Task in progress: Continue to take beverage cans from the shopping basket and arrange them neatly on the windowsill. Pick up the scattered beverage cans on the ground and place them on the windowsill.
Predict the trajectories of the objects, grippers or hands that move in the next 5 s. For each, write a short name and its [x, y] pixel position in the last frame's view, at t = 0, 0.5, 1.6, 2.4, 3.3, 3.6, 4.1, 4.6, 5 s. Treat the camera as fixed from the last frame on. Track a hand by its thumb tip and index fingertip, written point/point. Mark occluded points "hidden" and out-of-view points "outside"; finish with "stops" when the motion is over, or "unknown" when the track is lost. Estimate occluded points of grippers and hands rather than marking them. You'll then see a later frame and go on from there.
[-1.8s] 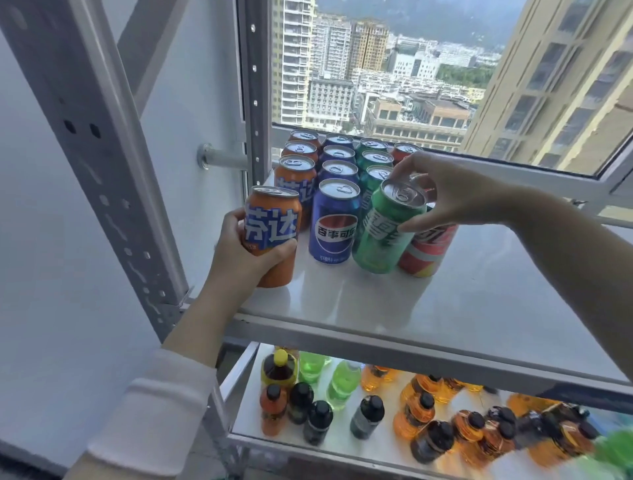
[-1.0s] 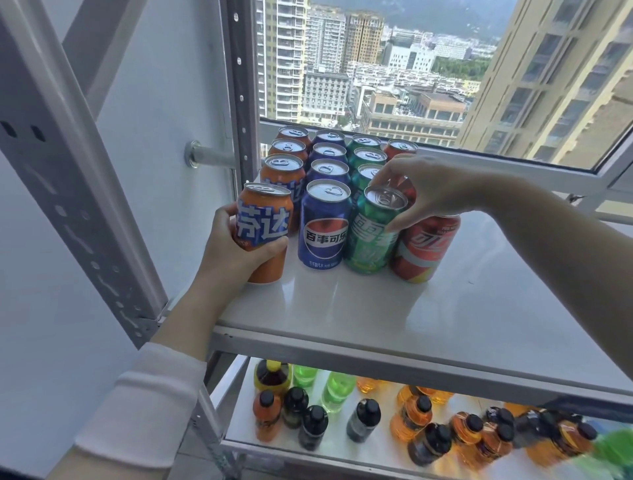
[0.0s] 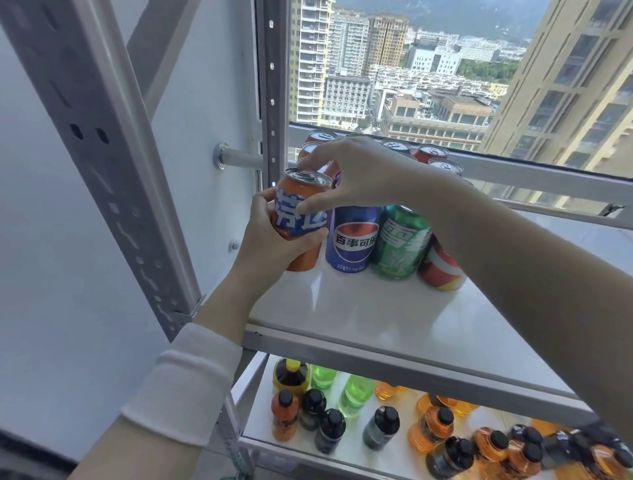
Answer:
left hand: [322, 225]/[284, 184] [310, 229]/[279, 185] [311, 234]/[288, 197] [316, 236]/[276, 179] [325, 227]/[287, 170] [319, 245]/[265, 192] [308, 446]/[261, 359] outside outside
right hand: [293, 200]/[293, 160] [291, 209]/[297, 160] [298, 211]/[306, 180] [378, 178]/[404, 115] [451, 238]/[492, 208] [474, 270]/[526, 248] outside/[575, 424] outside outside

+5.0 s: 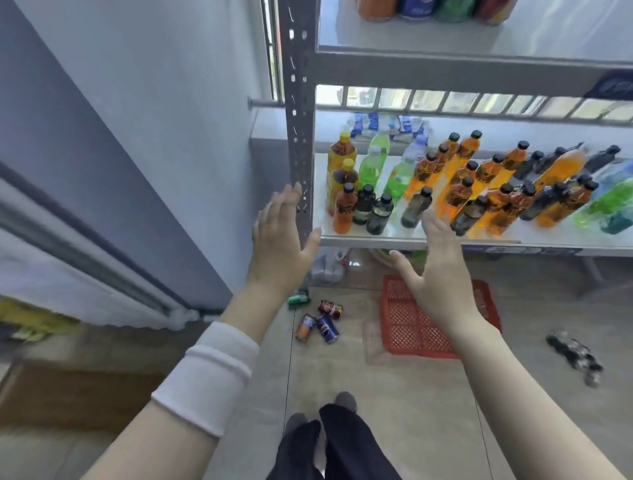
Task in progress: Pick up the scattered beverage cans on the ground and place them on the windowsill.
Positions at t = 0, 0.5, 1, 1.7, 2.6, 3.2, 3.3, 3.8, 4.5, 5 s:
orange Fanta can: [305, 328] [305, 328] [305, 328] [308, 325] [309, 303] [338, 250] [343, 239] [421, 167] [471, 9] outside
blue Pepsi can: [327, 329] [327, 329] [327, 329] [327, 327] [333, 303] [377, 257] [384, 251] [474, 177] [530, 21] outside
left hand: [317, 227]/[297, 184] [323, 298]/[312, 273] [308, 340]/[301, 330] [313, 330]/[307, 326] [319, 309]/[308, 296] [357, 261]/[339, 236] [359, 251]/[345, 227] [458, 176]/[421, 147] [514, 20]/outside outside
right hand: [390, 250]/[421, 211] [354, 310]/[367, 285] [328, 341]/[337, 329] [321, 334]/[329, 322] [326, 304]/[329, 306] [364, 264]/[369, 254] [368, 258]/[376, 247] [464, 184]/[454, 175] [509, 42]/[508, 24] [440, 11]/outside

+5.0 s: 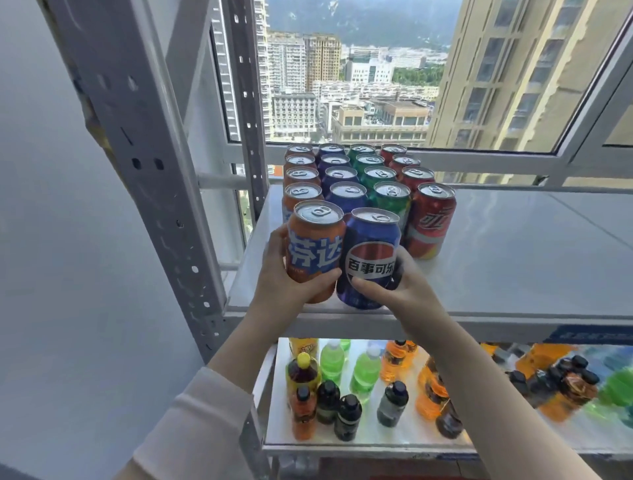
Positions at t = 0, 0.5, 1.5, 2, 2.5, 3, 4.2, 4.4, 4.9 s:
orange Fanta can: [315, 250] [299, 248] [306, 246] [306, 246] [304, 245] [304, 245] hidden hidden hidden
blue Pepsi can: [369, 257] [349, 248] [356, 244] [355, 244] [354, 245] [354, 245] hidden hidden hidden
left hand: [345, 275]/[307, 224] [319, 268]/[290, 227] [323, 266]/[291, 226] [325, 264]/[290, 222] [322, 269]/[278, 220] [317, 350]/[283, 289] outside outside outside
right hand: [352, 286]/[363, 251] [330, 280]/[350, 237] [337, 273]/[363, 231] [337, 274]/[361, 234] [345, 275]/[380, 235] [362, 364]/[393, 315] outside outside outside

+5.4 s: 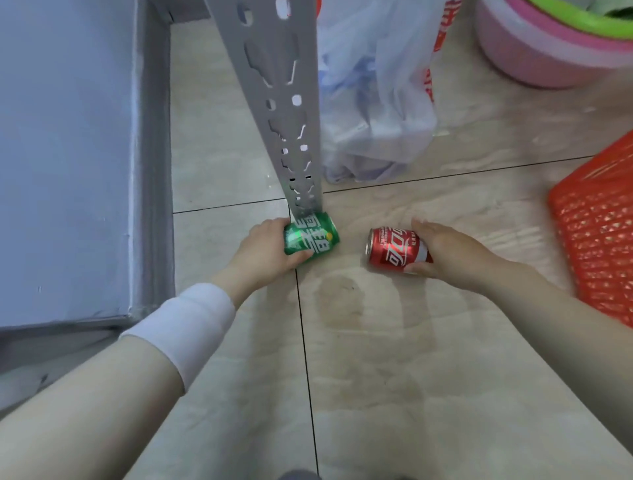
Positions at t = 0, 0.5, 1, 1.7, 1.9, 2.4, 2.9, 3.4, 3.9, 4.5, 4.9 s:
green Sprite can: [311, 235] [334, 253] hidden hidden hidden hidden hidden hidden hidden hidden hidden
red Coca-Cola can: [398, 248] [401, 269] outside hidden hidden hidden hidden hidden hidden hidden hidden
left hand: [312, 252]/[291, 228] [328, 280]/[312, 242] [494, 426]/[352, 274] unknown
right hand: [400, 268]/[409, 216] [395, 292]/[405, 253] outside unknown

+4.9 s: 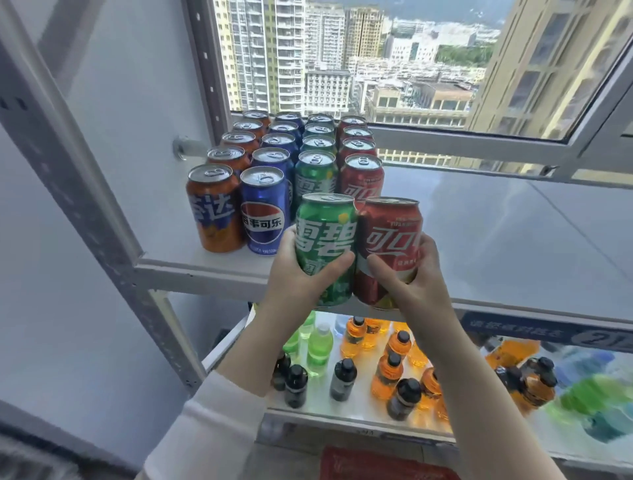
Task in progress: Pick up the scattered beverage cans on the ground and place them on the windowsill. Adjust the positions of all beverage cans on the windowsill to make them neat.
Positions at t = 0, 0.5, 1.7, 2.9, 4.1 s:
green Sprite can: [325, 248] [326, 233] [319, 221] [316, 215] [316, 214]
red Coca-Cola can: [388, 251] [382, 238] [369, 227] [365, 219] [365, 220]
left hand: [351, 256]/[328, 230] [347, 251]/[324, 214] [331, 252]/[294, 219] [324, 247]/[294, 226] [146, 187]/[152, 165]
right hand: [363, 260]/[391, 231] [356, 257]/[391, 220] [361, 254]/[384, 219] [357, 244]/[380, 210] [412, 198]/[399, 198]

